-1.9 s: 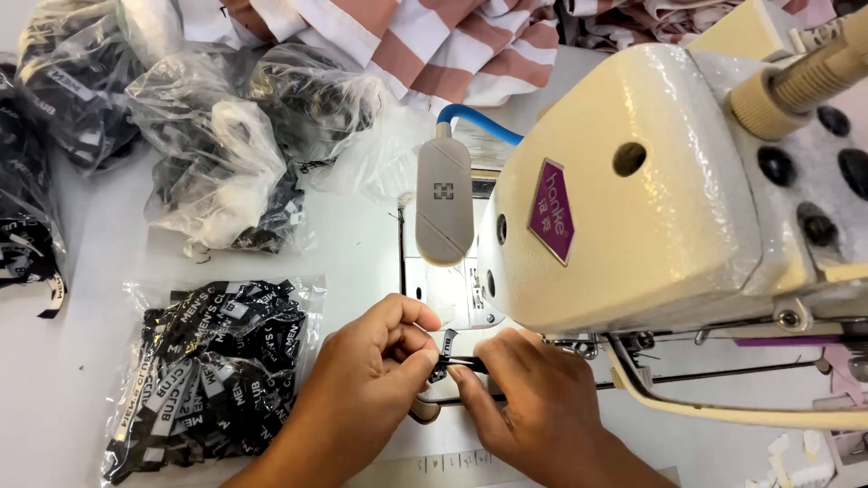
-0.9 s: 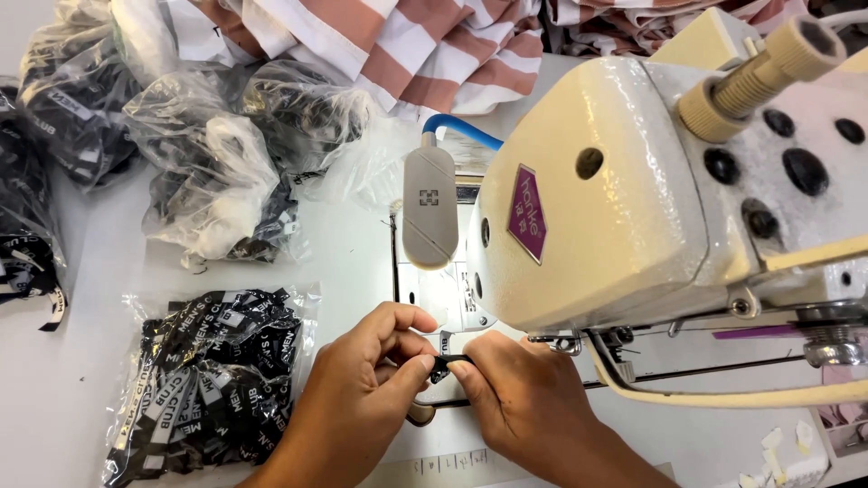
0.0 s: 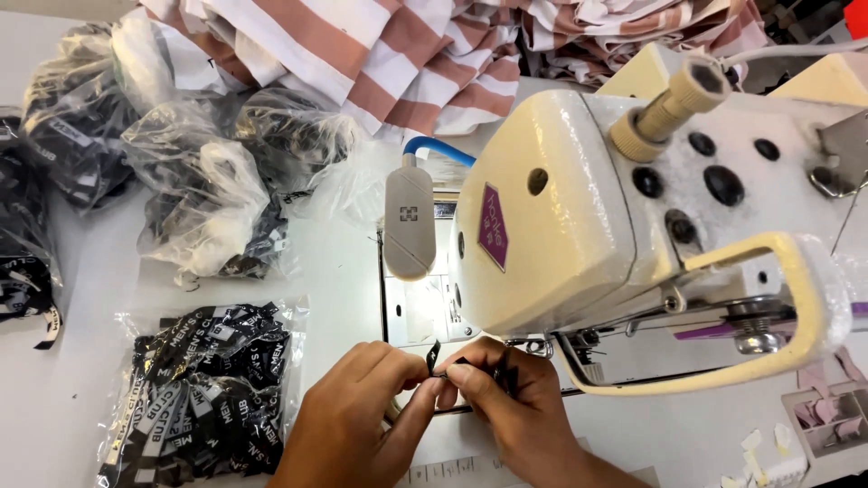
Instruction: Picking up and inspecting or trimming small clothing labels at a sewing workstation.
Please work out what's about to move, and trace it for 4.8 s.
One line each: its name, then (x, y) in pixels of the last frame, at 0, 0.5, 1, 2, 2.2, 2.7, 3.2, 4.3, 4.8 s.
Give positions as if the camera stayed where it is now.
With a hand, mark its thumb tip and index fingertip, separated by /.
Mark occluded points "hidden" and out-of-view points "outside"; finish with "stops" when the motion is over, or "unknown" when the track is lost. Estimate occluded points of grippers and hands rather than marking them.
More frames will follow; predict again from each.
black thread snips: (505, 371) (504, 369) (465, 371) (465, 411) (464, 409) (464, 406) (458, 408) (499, 363) (499, 385)
small black and white clothing label: (435, 359) (442, 372) (412, 367) (439, 353) (439, 352) (447, 357) (436, 348) (427, 359) (444, 375)
left hand: (434, 385)/(426, 389) (427, 382)/(423, 389) (391, 365)/(400, 367) (417, 370)/(428, 365) (418, 372)/(428, 372) (431, 377)/(437, 373) (419, 373)/(427, 361) (420, 363)/(419, 371) (441, 387)/(436, 375)
right hand: (453, 366)/(440, 379) (456, 359)/(452, 381) (425, 359)/(449, 384) (453, 381)/(440, 426) (452, 378)/(440, 423) (459, 365)/(445, 419) (448, 372)/(438, 428) (456, 375)/(455, 381) (452, 387)/(452, 395)

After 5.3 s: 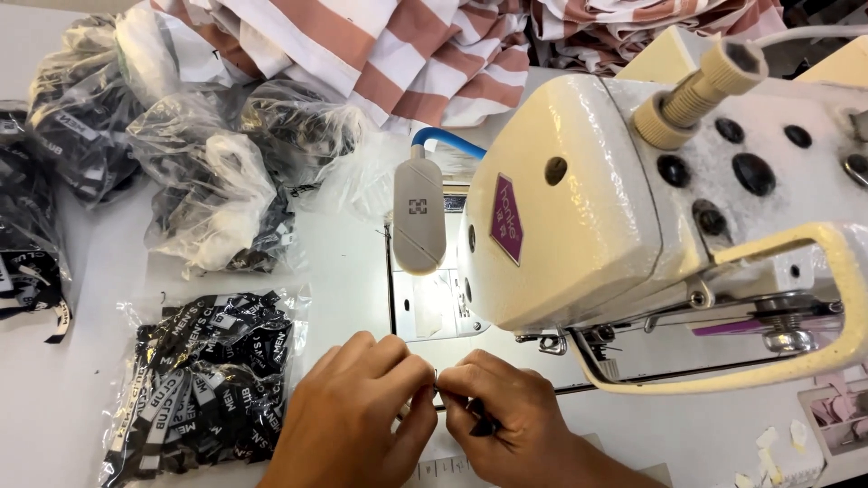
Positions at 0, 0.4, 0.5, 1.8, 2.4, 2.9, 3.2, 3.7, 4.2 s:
black thread snips: (479, 412) (483, 398) (477, 402) (503, 441) (468, 414) (466, 415) (463, 413) (463, 421) (486, 393)
small black and white clothing label: (437, 386) (438, 365) (425, 357) (428, 363) (431, 357) (434, 357) (434, 357) (439, 362) (422, 364)
left hand: (429, 391)/(410, 396) (428, 375)/(429, 389) (425, 363)/(414, 349) (411, 361)/(414, 375) (412, 367)/(415, 371) (414, 370)/(415, 378) (415, 366)/(418, 380) (421, 377)/(419, 380) (404, 370)/(406, 379)
right hand: (447, 391)/(436, 397) (455, 381)/(447, 388) (448, 379)/(444, 389) (476, 400)/(440, 415) (451, 386)/(436, 435) (447, 385)/(436, 428) (448, 377)/(432, 431) (442, 379)/(445, 430) (436, 404)/(443, 385)

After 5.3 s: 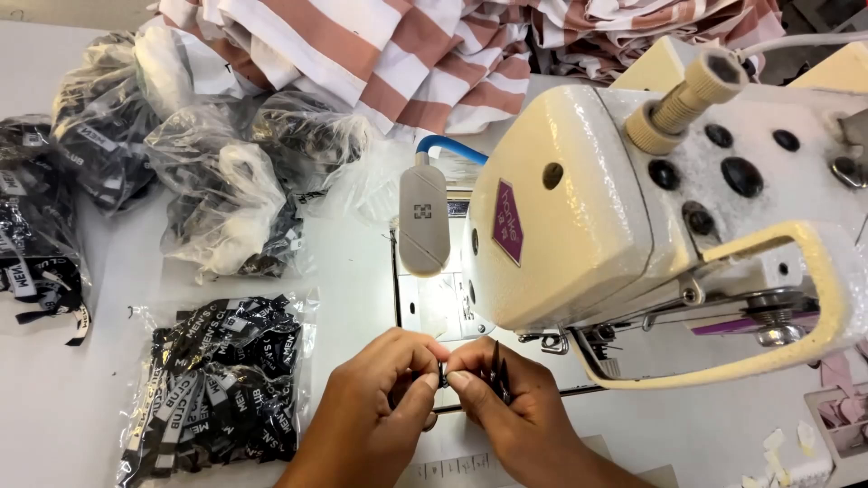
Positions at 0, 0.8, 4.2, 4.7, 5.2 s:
black thread snips: (498, 374) (459, 412) hidden hidden (509, 366)
small black and white clothing label: (442, 374) (431, 355) hidden hidden hidden
left hand: (428, 376)/(428, 397) (410, 363)/(415, 370) unknown
right hand: (455, 375)/(454, 390) (448, 377)/(428, 426) unknown

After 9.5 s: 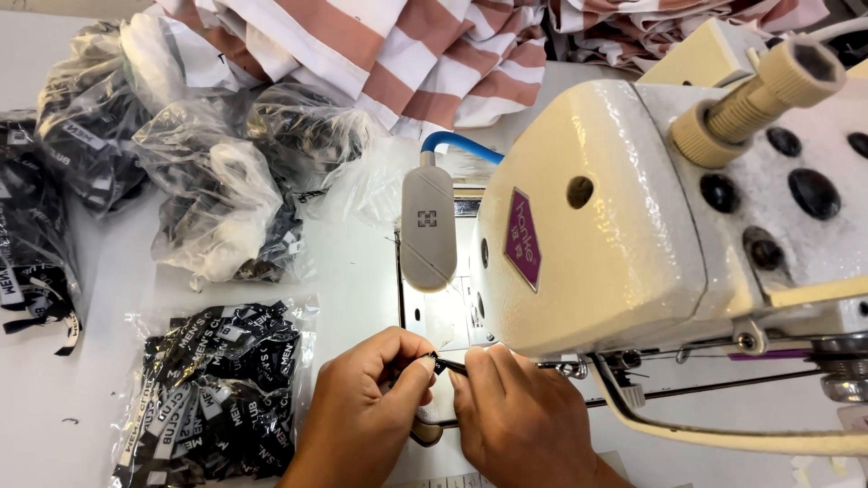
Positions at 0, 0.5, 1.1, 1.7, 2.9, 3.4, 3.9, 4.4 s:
black thread snips: (454, 366) (455, 367) (454, 367) (487, 363) (485, 372) (484, 374) (445, 355) (445, 355)
small black and white clothing label: (435, 363) (436, 364) (439, 366) (435, 371) (435, 372) (434, 368) (418, 347) (421, 346)
left hand: (426, 363)/(436, 380) (425, 366)/(436, 378) (429, 370)/(439, 382) (425, 380)/(439, 359) (419, 375)/(420, 378) (423, 368)/(428, 377) (403, 356)/(404, 368) (406, 356)/(406, 369)
right hand: (459, 373)/(478, 386) (457, 372)/(479, 385) (457, 376)/(479, 389) (451, 368)/(456, 383) (450, 370)/(451, 384) (447, 371)/(447, 383) (445, 367)/(455, 355) (447, 363)/(455, 359)

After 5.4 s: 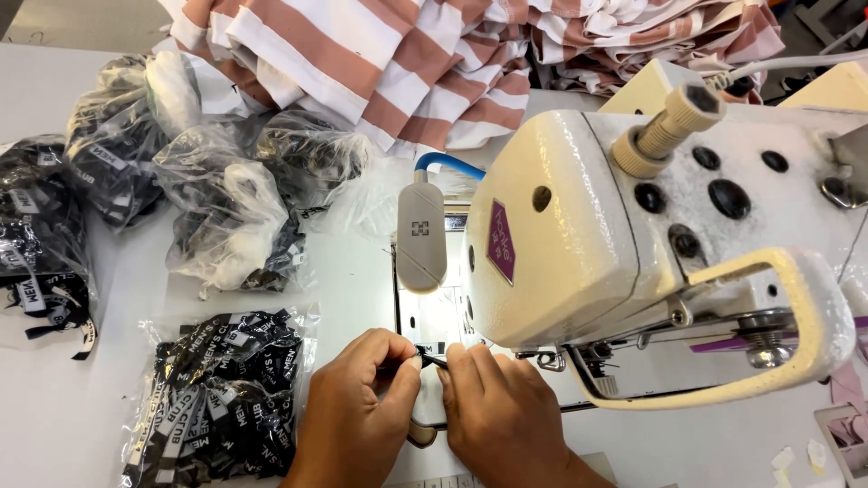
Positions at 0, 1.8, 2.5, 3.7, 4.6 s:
black thread snips: (438, 362) hidden (459, 373) (445, 380) (484, 397)
small black and white clothing label: (422, 357) hidden (428, 373) (424, 371) (441, 381)
left hand: (408, 366)/(406, 378) (419, 374)/(413, 386) (419, 377)/(423, 396) (415, 381)/(419, 396) (427, 400)/(429, 393)
right hand: (443, 371)/(450, 349) (434, 382)/(440, 366) (456, 386)/(468, 376) (448, 387)/(458, 382) (451, 388)/(453, 407)

